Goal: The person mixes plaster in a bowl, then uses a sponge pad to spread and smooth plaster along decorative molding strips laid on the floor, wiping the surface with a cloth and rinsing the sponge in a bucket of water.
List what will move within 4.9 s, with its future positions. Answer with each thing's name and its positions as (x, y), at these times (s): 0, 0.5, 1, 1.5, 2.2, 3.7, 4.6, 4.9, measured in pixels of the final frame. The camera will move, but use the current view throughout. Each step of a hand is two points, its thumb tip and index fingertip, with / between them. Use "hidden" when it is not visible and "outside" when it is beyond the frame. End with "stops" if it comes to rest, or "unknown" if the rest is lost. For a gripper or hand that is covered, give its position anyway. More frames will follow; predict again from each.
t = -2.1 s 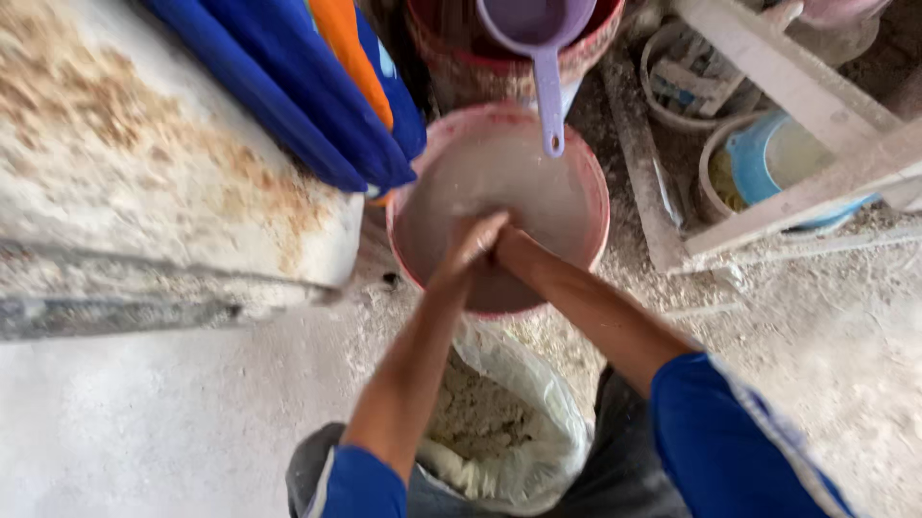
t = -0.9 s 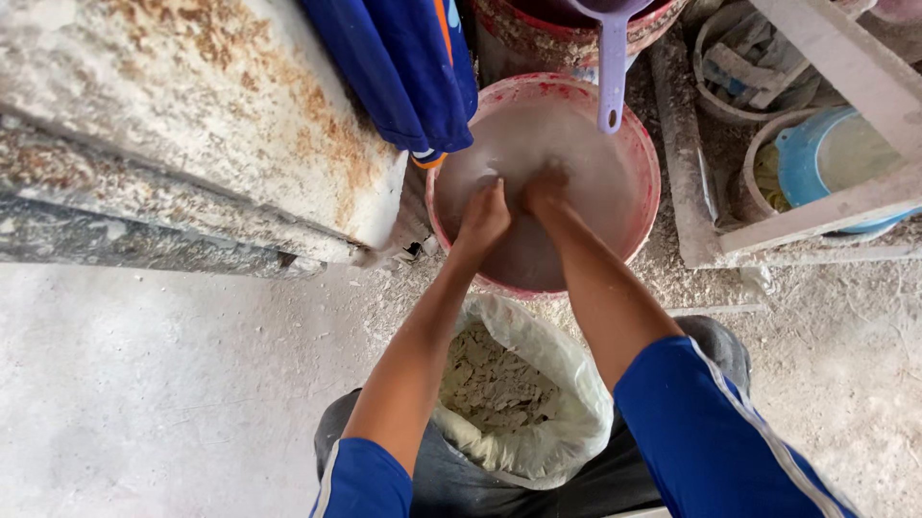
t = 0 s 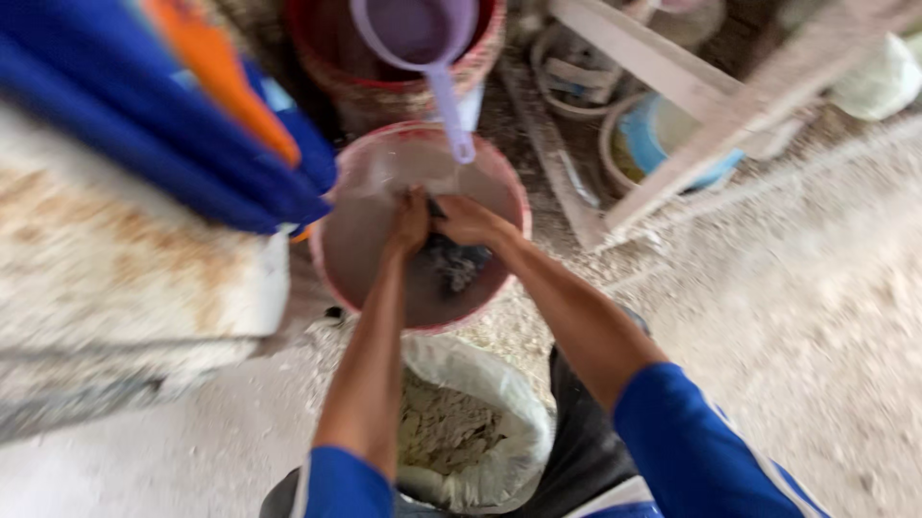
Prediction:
dark flat rectangular scraper: (454, 253) (445, 258) (436, 263) (436, 246) (435, 253) (416, 271) (415, 260) (430, 246)
left hand: (423, 169)/(407, 168) (438, 222)/(434, 204) (429, 241)/(414, 224) (432, 238)/(406, 212) (443, 250)/(387, 209) (397, 206)/(388, 216) (400, 185)/(376, 192) (409, 190)/(369, 193)
right hand: (418, 231)/(410, 191) (409, 204)/(413, 178) (418, 192)/(421, 180) (398, 185)/(396, 181) (415, 177)/(426, 185) (411, 190)/(411, 205) (401, 197)/(400, 215) (427, 161)/(434, 183)

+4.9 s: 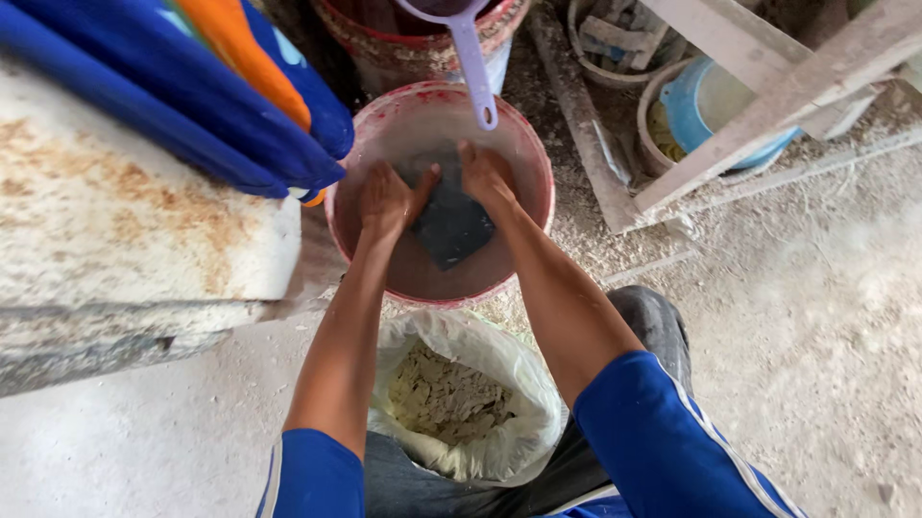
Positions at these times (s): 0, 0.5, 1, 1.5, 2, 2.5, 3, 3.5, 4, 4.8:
dark flat rectangular scraper: (449, 219) (452, 198) (436, 194) (445, 183) (451, 185) (469, 180) (461, 201) (478, 223) (463, 229) (434, 204)
left hand: (430, 159)/(388, 160) (437, 173)/(426, 190) (426, 148)/(433, 178) (430, 146)/(437, 151) (432, 143)/(402, 135) (456, 189)/(433, 187) (428, 152)/(393, 146) (467, 164)/(445, 153) (435, 169)/(401, 143) (374, 134)/(364, 140)
right hand: (451, 127)/(457, 151) (470, 134)/(480, 157) (432, 149)/(437, 174) (449, 173)/(443, 185) (455, 168)/(473, 169) (455, 136)/(467, 134) (438, 123)/(444, 131) (448, 92)/(454, 110) (454, 115)/(457, 144) (424, 166)/(445, 173)

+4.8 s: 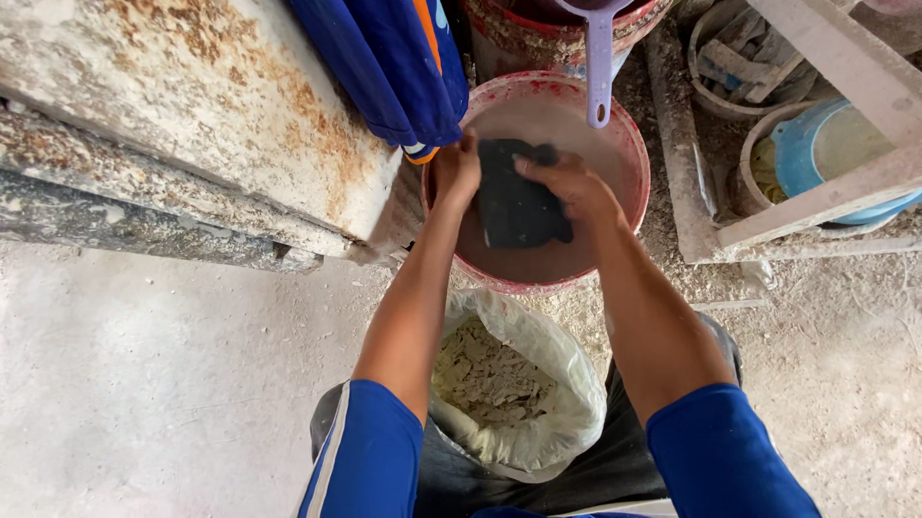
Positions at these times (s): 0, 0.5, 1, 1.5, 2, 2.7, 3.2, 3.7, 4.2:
dark flat rectangular scraper: (519, 196) (531, 199) (531, 195) (534, 200) (545, 188) outside hidden hidden hidden
left hand: (480, 116)/(466, 121) (485, 124)/(484, 143) (507, 170)/(508, 180) (501, 180)/(491, 193) (463, 235)/(454, 259) outside outside outside (875, 299)/(762, 254)
right hand: (520, 157)/(536, 168) (545, 143)/(555, 164) (559, 152)/(570, 155) (525, 164)/(521, 162) (558, 232)/(553, 226) outside unknown

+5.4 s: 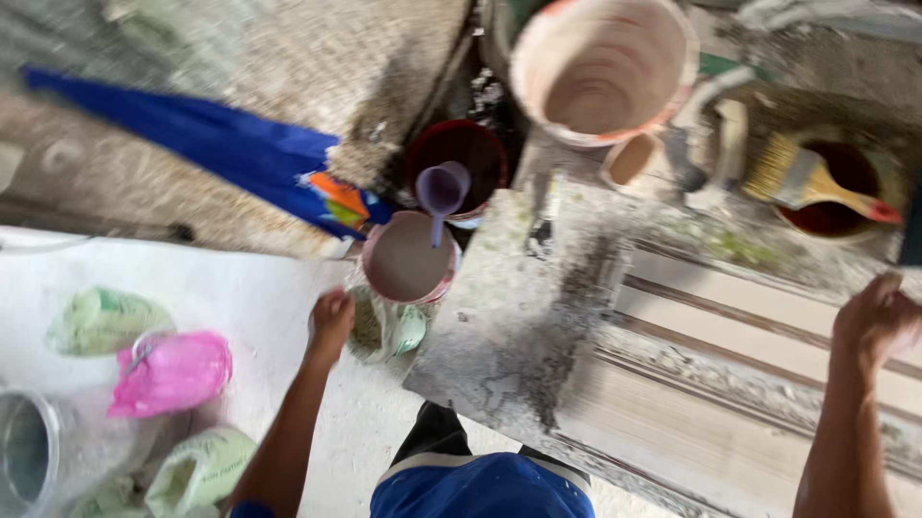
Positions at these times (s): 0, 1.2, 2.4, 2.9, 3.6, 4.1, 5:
blue cloth with orange print: (238, 151) (310, 198) (262, 192) (282, 169) (248, 145) (323, 153) (270, 170)
left hand: (354, 294)/(344, 286) (346, 272)/(374, 271) (260, 188)/(290, 184) (257, 169)/(297, 163) (235, 170)/(269, 151) (282, 163)/(306, 162) (264, 177)/(294, 169)
right hand: (870, 281)/outside (298, 209)/(310, 211) (274, 211)/(293, 197) (300, 194)/(306, 188) (241, 195)/(243, 166) (313, 149)/(294, 138) (266, 194)/(253, 169)

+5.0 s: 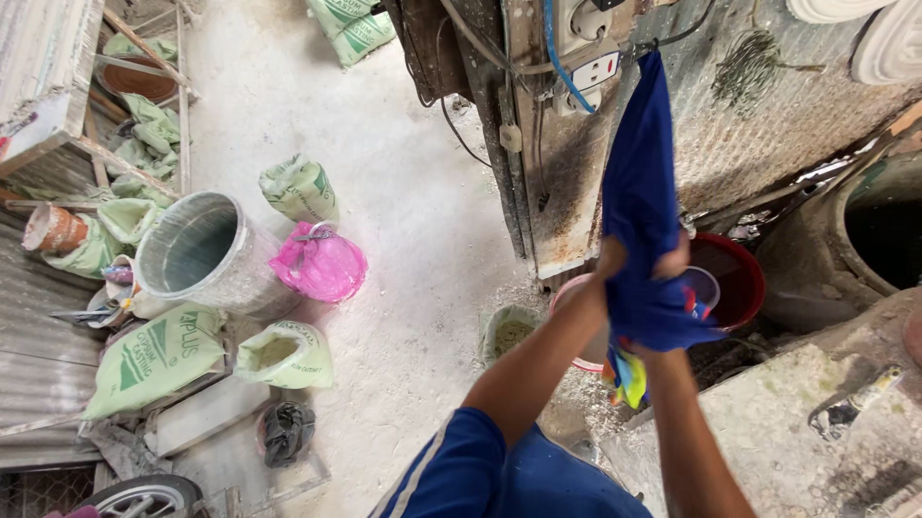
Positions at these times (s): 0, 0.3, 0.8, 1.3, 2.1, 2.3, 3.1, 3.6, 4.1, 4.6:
blue cloth with orange print: (644, 223) (672, 237) (648, 224) (628, 208) (615, 204) (622, 210) (620, 220) (660, 240) (678, 208) (679, 221)
left hand: (651, 230)/(676, 239) (660, 260)/(662, 264) (671, 239)/(656, 235) (611, 240)/(634, 242) (629, 252)/(632, 233) (609, 280)/(622, 253) (607, 289)/(640, 257) (615, 233)/(626, 224) (622, 267)/(591, 230) (625, 288)/(603, 238)
right hand: (694, 262)/(671, 226) (730, 290)/(707, 255) (688, 294)/(665, 272) (651, 281)/(633, 264) (596, 239)/(600, 229) (637, 216)/(629, 223) (606, 229)/(659, 210) (610, 253)/(618, 241) (631, 250)/(620, 248) (663, 243)/(646, 238)

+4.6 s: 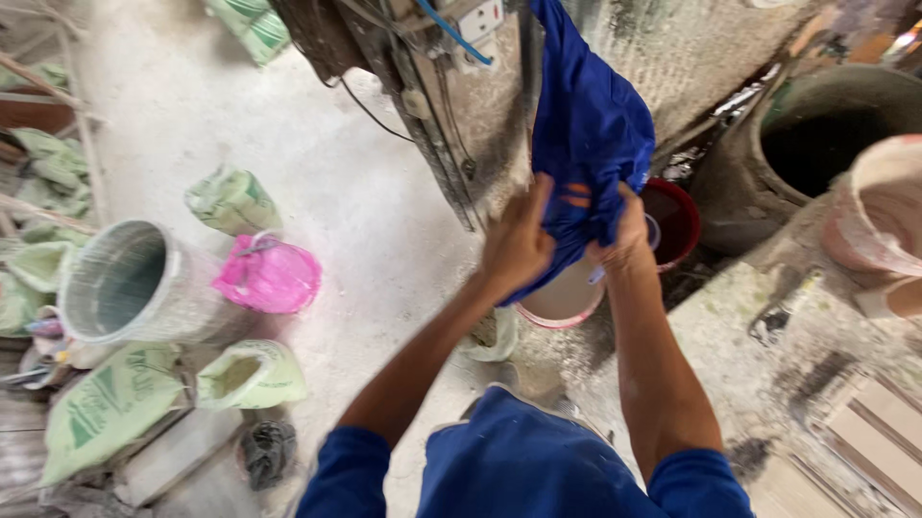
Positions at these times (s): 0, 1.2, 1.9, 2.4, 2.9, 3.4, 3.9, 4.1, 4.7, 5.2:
blue cloth with orange print: (588, 151) (573, 196) (550, 238) (495, 270) (562, 367) (646, 487) hidden hidden hidden hidden
left hand: (558, 231)/(531, 187) (605, 285)/(587, 248) (585, 235)/(547, 228) (527, 261)/(505, 239) outside outside outside outside outside outside
right hand: (588, 182)/(572, 181) (607, 208)/(573, 220) (599, 241)/(596, 240) (533, 381)/(523, 356) outside outside outside outside outside outside

